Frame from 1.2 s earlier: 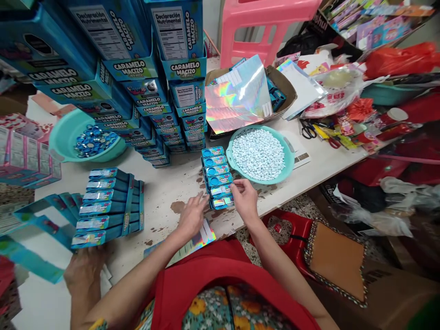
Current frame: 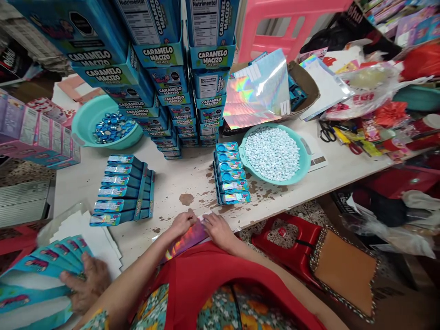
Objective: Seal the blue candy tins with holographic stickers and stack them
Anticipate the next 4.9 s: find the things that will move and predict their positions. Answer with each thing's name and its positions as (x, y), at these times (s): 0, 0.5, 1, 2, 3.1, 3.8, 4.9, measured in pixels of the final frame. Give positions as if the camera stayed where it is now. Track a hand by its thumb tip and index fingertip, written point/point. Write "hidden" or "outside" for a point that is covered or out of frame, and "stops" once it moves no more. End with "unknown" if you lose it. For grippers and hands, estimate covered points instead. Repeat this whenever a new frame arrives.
holographic sticker strip: hidden (203, 217) (228, 183) (232, 184) hidden hidden hidden
holographic sticker strip: hidden hidden hidden hidden (199, 220) (225, 166) hidden
left hand: (196, 221)/(195, 226) (196, 213)/(196, 215) (222, 189)/(223, 189) (204, 218)/(197, 220) (195, 214)/(194, 219) (221, 165)/(219, 161) (190, 224)/(186, 229)
right hand: (206, 229)/(201, 222) (212, 225)/(212, 227) (234, 187)/(234, 189) (226, 203)/(220, 198) (205, 223)/(205, 225) (235, 164)/(235, 165) (196, 227)/(190, 217)

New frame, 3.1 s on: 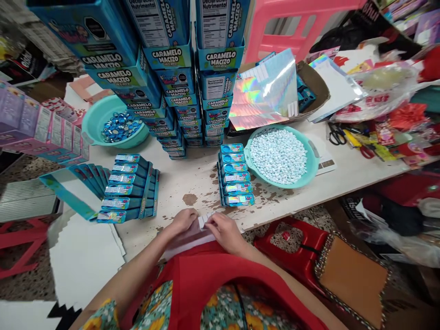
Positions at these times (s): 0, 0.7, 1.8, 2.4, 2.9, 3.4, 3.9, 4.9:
holographic sticker strip: (201, 220) (229, 167) hidden hidden hidden hidden hidden hidden
holographic sticker strip: hidden hidden hidden hidden hidden hidden (200, 215) (228, 156)
left hand: (198, 215)/(197, 219) (225, 166)/(223, 162) (193, 224)/(188, 229) (191, 224)/(188, 227) (190, 223)/(188, 225) (191, 223)/(189, 224) (195, 206)/(198, 205) (224, 156)/(222, 154)
right hand: (208, 224)/(208, 226) (239, 165)/(239, 167) (198, 227)/(193, 217) (200, 232)/(193, 219) (200, 233)/(193, 223) (199, 233)/(193, 225) (208, 218)/(206, 220) (238, 155)/(239, 155)

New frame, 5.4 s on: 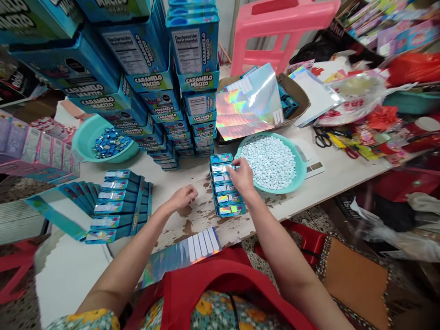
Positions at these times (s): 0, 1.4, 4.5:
left hand: (200, 197)/(197, 199) (198, 212)/(199, 215) (174, 265)/(175, 239)
right hand: (230, 166)/(233, 164) (201, 207)/(202, 210) (189, 252)/(196, 237)

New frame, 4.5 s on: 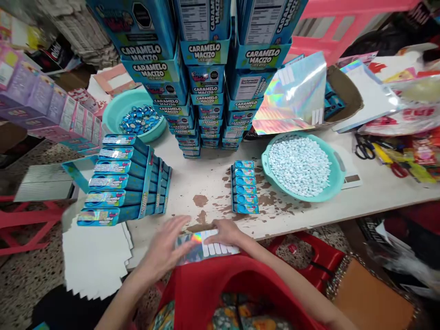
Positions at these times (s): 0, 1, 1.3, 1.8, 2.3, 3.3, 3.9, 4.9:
holographic sticker sheet: (205, 244) (208, 240) (211, 241) (220, 245) (220, 245) (209, 240) (210, 242) (221, 239)
holographic sticker strip: hidden hidden hidden (235, 221) (244, 206) hidden hidden hidden
holographic sticker strip: hidden hidden hidden hidden hidden hidden (212, 228) (242, 196)
left hand: (194, 252)/(195, 226) (203, 228)/(202, 233) (203, 227)/(203, 231) (235, 222)/(232, 225) (238, 207)/(238, 204) (201, 233)/(196, 236) (206, 220)/(207, 219) unknown
right hand: (206, 242)/(211, 228) (211, 238)/(205, 225) (212, 239)/(210, 237) (241, 221)/(240, 222) (253, 206)/(254, 205) (207, 240)/(201, 226) (218, 228)/(218, 230) (252, 195)/(255, 195)

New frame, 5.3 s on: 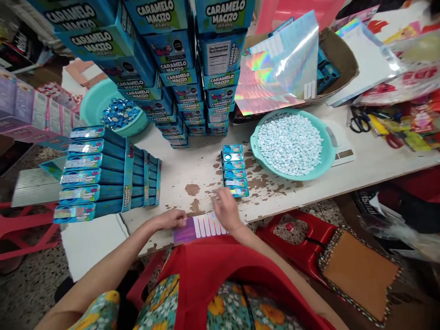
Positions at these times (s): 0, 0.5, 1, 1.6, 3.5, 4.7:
holographic sticker strip: hidden hidden (210, 202) (232, 171) hidden hidden
left hand: (189, 223)/(186, 222) (187, 219)/(185, 224) (212, 206)/(210, 210) (226, 174)/(225, 170) (182, 221)/(182, 222) (200, 197)/(201, 198)
right hand: (216, 200)/(213, 192) (194, 227)/(188, 223) (216, 200)/(214, 201) (241, 172)/(242, 170) (189, 225)/(185, 215) (221, 196)/(219, 199)

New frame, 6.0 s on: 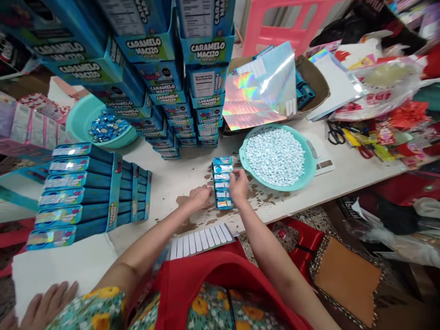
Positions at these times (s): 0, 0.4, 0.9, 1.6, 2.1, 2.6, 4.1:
holographic sticker strip: hidden hidden hidden (197, 211) (218, 169) (219, 169) hidden
left hand: (210, 194)/(210, 192) (168, 256)/(167, 256) (170, 237)/(167, 242) (191, 213)/(192, 200) (213, 171)/(213, 166) (216, 182)/(217, 175) (164, 239)/(163, 245)
right hand: (233, 174)/(234, 172) (173, 244)/(174, 231) (174, 250)/(169, 239) (202, 211)/(206, 212) (226, 168)/(226, 169) (228, 166)/(230, 165) (167, 243)/(166, 244)

